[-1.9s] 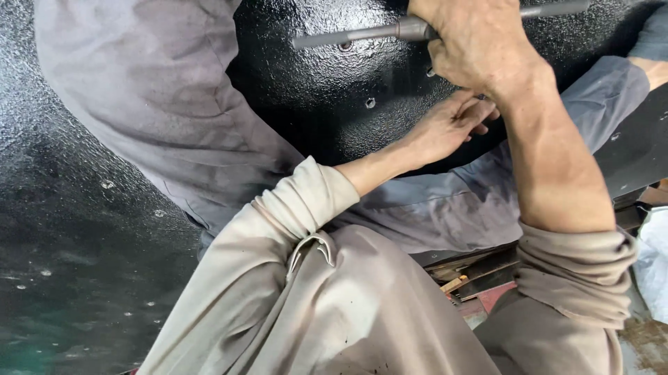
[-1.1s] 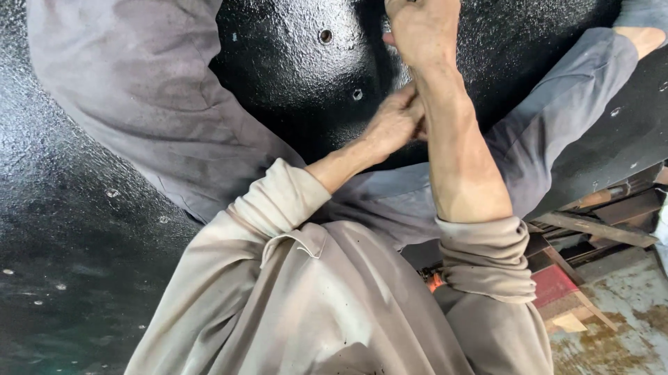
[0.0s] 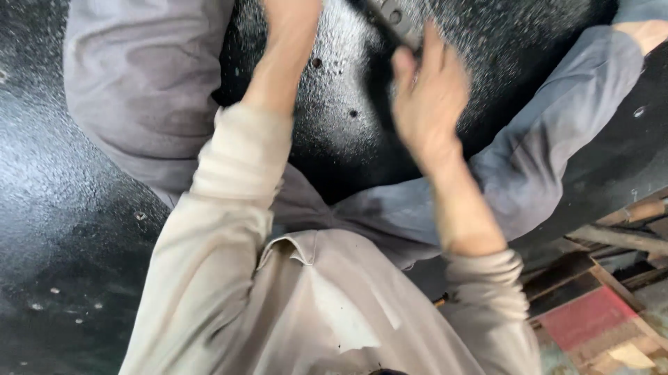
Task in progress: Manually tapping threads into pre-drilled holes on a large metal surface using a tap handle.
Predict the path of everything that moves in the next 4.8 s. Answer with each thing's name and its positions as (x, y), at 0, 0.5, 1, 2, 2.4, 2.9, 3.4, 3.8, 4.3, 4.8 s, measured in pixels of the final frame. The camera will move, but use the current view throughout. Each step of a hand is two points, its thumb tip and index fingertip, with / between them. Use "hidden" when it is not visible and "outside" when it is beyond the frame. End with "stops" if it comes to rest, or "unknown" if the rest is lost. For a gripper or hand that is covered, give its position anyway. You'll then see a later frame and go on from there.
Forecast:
steel tap wrench with tap: (392, 16) (387, 32) (375, 22) (359, 17) (374, 42) (403, 37) (348, 28) (388, 31) (409, 47) (351, 31)
left hand: outside (399, 156)/(386, 130) outside outside (424, 157)/(431, 138) (386, 117)/(379, 81) outside (427, 162)/(432, 130) (400, 117)/(394, 87) (276, 50)/(274, 30)
right hand: (401, 56)/(429, 27) (381, 167)/(390, 160) (441, 63)/(487, 41) (474, 70)/(501, 48) (468, 80)/(492, 55) (477, 77)/(498, 56) (476, 68)/(504, 45) (473, 84)/(499, 60) (474, 81)/(496, 59) (475, 84)/(495, 64)

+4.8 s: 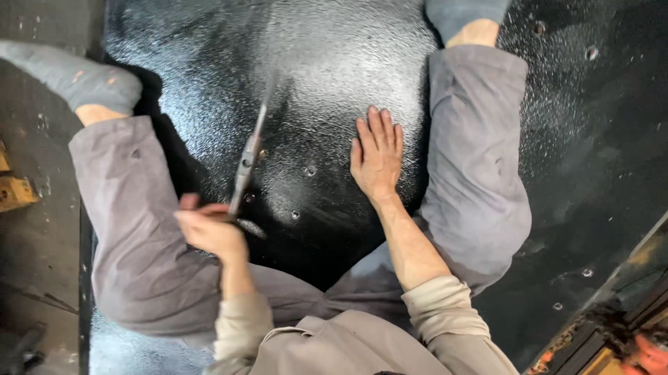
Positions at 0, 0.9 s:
left hand: (184, 211)/(195, 194) (352, 203)/(345, 190)

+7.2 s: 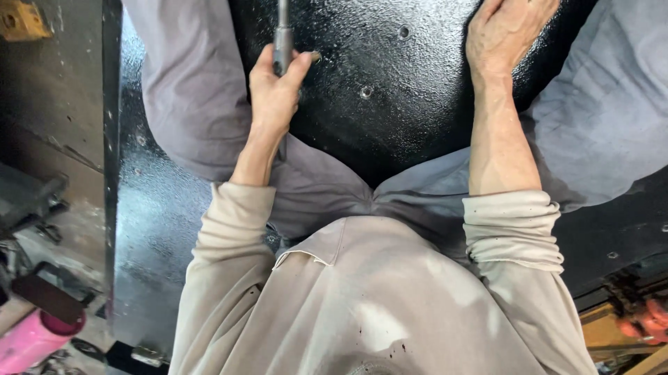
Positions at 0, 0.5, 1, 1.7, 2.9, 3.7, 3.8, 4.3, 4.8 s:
steel tap wrench with tap: (282, 58) (283, 58) (314, 66) (292, 69) (336, 50) (320, 53) (315, 60) (309, 65) (304, 70)
left hand: (303, 55)/(293, 61) (299, 58)/(289, 60) (321, 74)/(305, 58) (300, 53)/(261, 53) (319, 71)/(337, 34) (315, 74)/(310, 28) (312, 81)/(320, 28) outside (293, 152)/(289, 135)

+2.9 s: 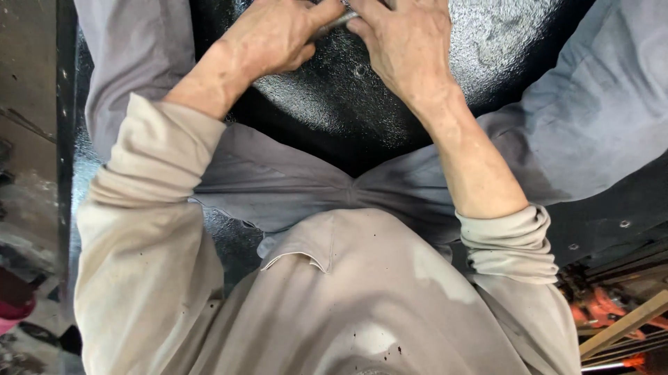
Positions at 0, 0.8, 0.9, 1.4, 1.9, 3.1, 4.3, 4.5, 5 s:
steel tap wrench with tap: (332, 21) (312, 23) (308, 29) (301, 35) (294, 41) (294, 39) (290, 18) (286, 55) (296, 62)
left hand: (310, 43)/(333, 2) (304, 47)/outside (301, 54)/outside outside (276, 132)/(273, 112) outside (394, 101)/(385, 80) (299, 139)/(300, 126) outside
right hand: (355, 30)/(357, 9) (332, 25)/outside (338, 24)/outside (292, 145)/(297, 123) (284, 1)/outside (298, 139)/(320, 100) (305, 183)/(299, 166) (256, 42)/outside (276, 121)/(301, 74)

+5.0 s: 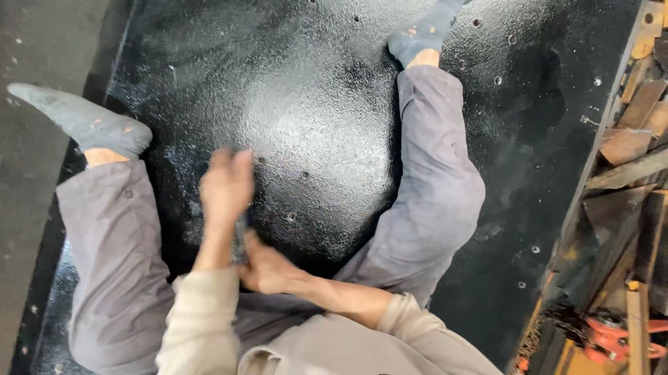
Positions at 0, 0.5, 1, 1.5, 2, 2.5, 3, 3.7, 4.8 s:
steel tap wrench with tap: (240, 221) (238, 209) (239, 203) (235, 206) (238, 209) (240, 198) (240, 205) (243, 210) (306, 270)
left hand: (245, 158)/(240, 159) (311, 166)/(309, 167) (305, 245)/(300, 234) (265, 225)/(260, 239) (272, 233)/(275, 242) (234, 218)/(236, 225) (254, 208)/(235, 185) (245, 212)/(245, 201) (314, 270)/(312, 260)
right hand: (235, 269)/(247, 228) (258, 306)/(249, 301) (273, 305)/(267, 292) (270, 302)/(265, 289) (272, 298)/(266, 287) (271, 295)/(263, 284) (271, 287)/(267, 279) (273, 289)/(268, 281) (327, 236)/(307, 217)

